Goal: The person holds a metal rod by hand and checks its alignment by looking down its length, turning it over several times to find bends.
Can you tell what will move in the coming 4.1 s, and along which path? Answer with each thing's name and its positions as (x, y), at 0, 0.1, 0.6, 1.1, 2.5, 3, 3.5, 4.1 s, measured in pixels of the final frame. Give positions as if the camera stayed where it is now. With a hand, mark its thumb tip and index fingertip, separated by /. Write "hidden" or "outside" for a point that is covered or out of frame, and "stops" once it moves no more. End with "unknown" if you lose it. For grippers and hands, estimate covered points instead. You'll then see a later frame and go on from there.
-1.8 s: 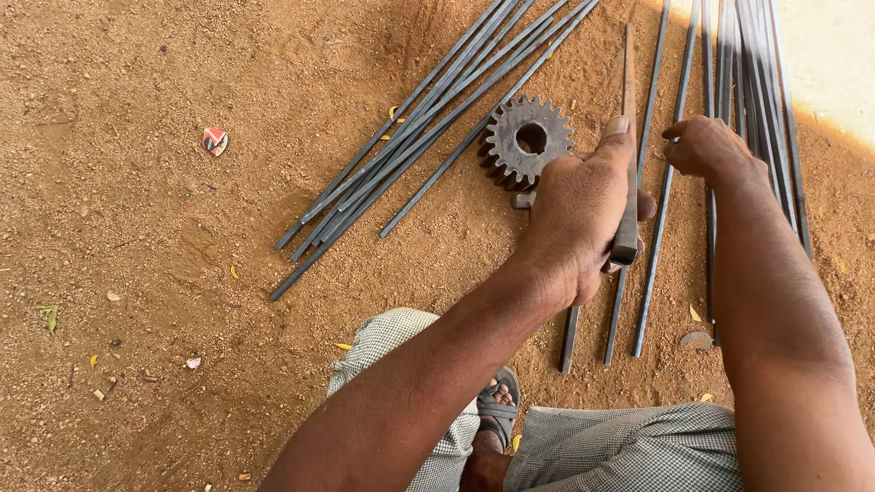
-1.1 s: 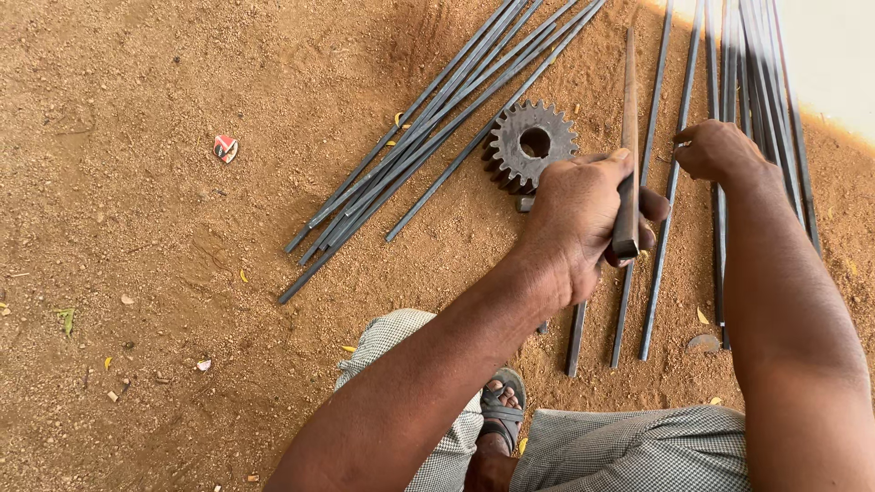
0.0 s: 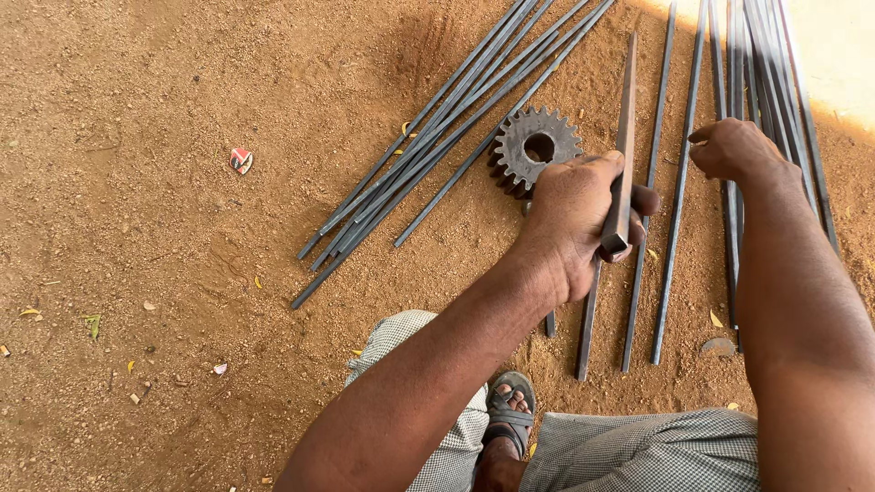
long square metal rod: (625, 142) (625, 143) (630, 145) (638, 149) (641, 150) (650, 151) (645, 145) (644, 146)
left hand: (610, 161)/(636, 173) (611, 162)/(636, 170) (625, 164)/(640, 172) (637, 176)/(640, 179) (620, 143)/(641, 185) (635, 156)/(653, 188) (625, 164)/(657, 175) (627, 161)/(656, 174)

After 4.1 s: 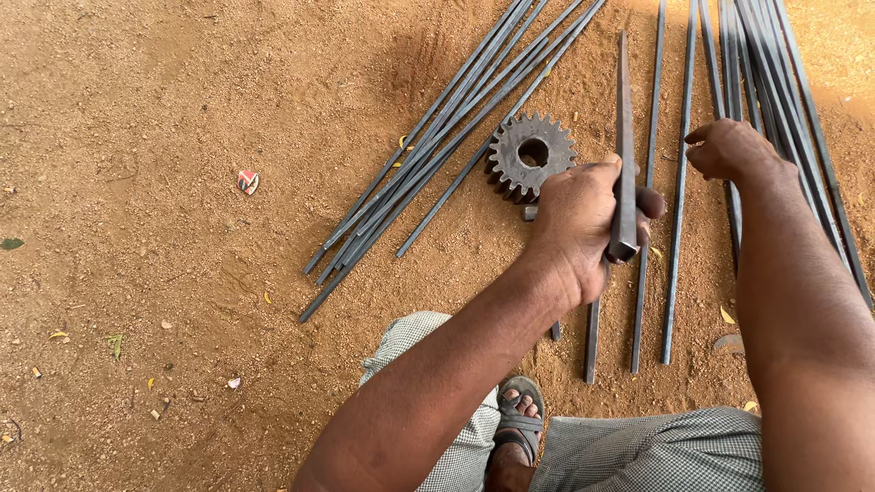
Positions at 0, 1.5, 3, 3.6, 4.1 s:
long square metal rod: (625, 145) (630, 144) (644, 135) stops
left hand: (609, 160)/(639, 171) (630, 147)/(644, 175) (635, 166)/(643, 173) stops
right hand: (694, 158)/(688, 142) (640, 98)/(636, 71) (635, 77)/(656, 101) (635, 81)/(655, 102) (633, 88)/(655, 101)

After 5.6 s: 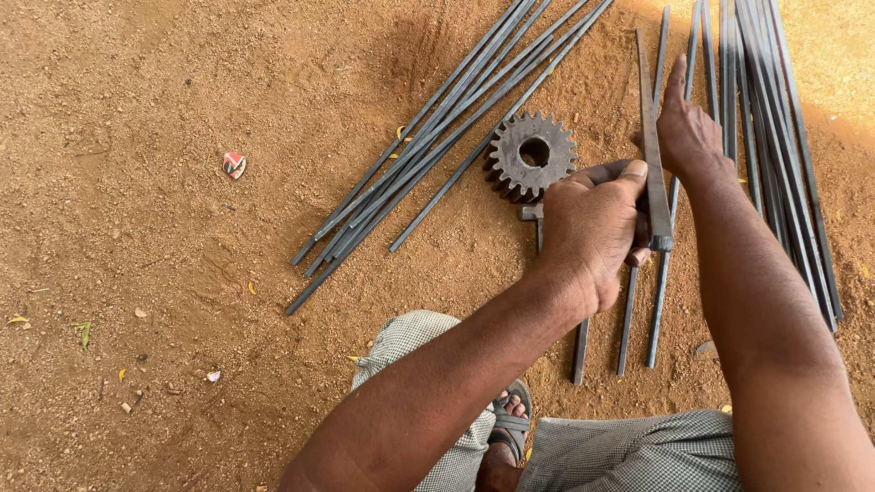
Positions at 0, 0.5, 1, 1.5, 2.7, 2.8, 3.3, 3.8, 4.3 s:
left hand: (641, 172)/(644, 176) (636, 167)/(641, 173) (636, 167)/(642, 169) (633, 172)/(655, 185) (628, 172)/(646, 176) (628, 170)/(643, 178) (626, 170)/(643, 175) (628, 168)/(645, 176) (623, 174)/(638, 182)
right hand: (633, 139)/(691, 56) (655, 168)/(651, 137) (658, 168)/(649, 140) (663, 160)/(648, 137) (648, 160)/(646, 129) (649, 160)/(647, 130) (646, 158)/(646, 128) (649, 129)/(660, 76) (650, 127)/(655, 67)

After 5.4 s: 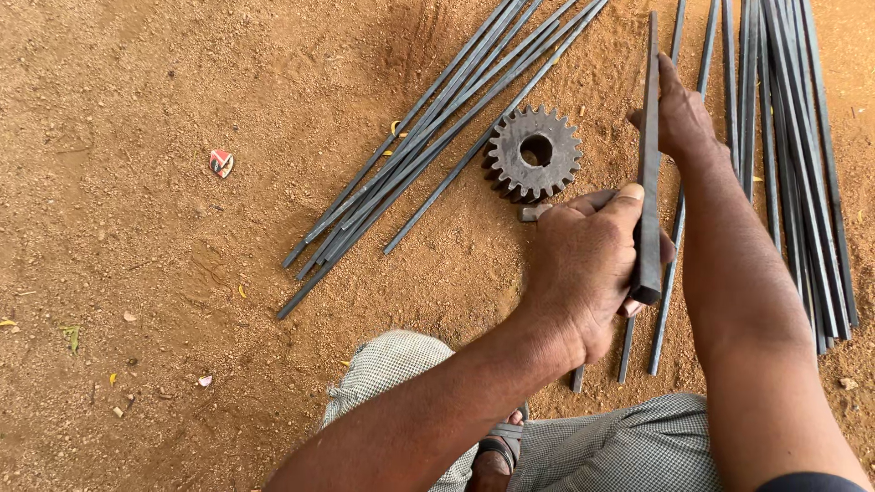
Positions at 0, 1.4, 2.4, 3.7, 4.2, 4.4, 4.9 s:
left hand: (632, 192)/(654, 220) (634, 186)/(659, 213) (641, 189)/(668, 219) (646, 186)/(670, 220) (650, 181)/(667, 211) (649, 184)/(669, 222) (652, 190)/(673, 223)
right hand: (628, 117)/(667, 50) (621, 104)/(671, 45) (607, 84)/(654, 52) (606, 95)/(657, 51) (604, 94)/(659, 44) (603, 96)/(667, 40) (609, 102)/(673, 46)

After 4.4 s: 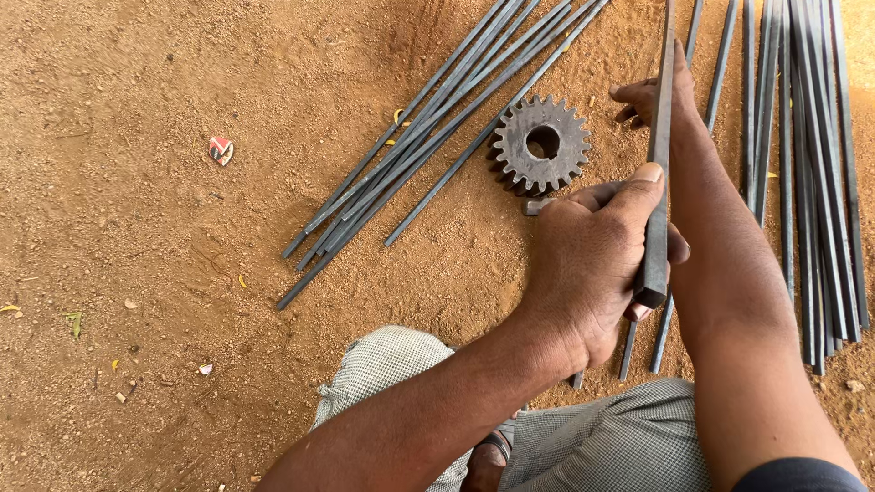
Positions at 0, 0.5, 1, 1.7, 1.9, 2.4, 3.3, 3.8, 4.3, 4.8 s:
long square metal rod: (660, 150) (661, 158) (657, 161) (664, 163) (664, 160) (667, 145) (673, 131) (672, 129) (672, 129) (658, 125)
left hand: (650, 179)/(670, 218) (654, 184)/(674, 219) (649, 187)/(675, 224) (646, 183)/(677, 228) (645, 180)/(674, 220) (647, 162)/(664, 192) (655, 154)/(676, 168) (653, 156)/(675, 164) (654, 148)/(675, 164) (631, 149)/(646, 171)
right hand: (610, 84)/(679, 26) (616, 91)/(685, 32) (619, 84)/(690, 36) (606, 124)/(619, 101) (616, 129)/(630, 107) (675, 132)/(691, 101) (732, 128)/(749, 90) (725, 130)/(740, 92) (722, 126)/(739, 89) (705, 125)/(716, 93)

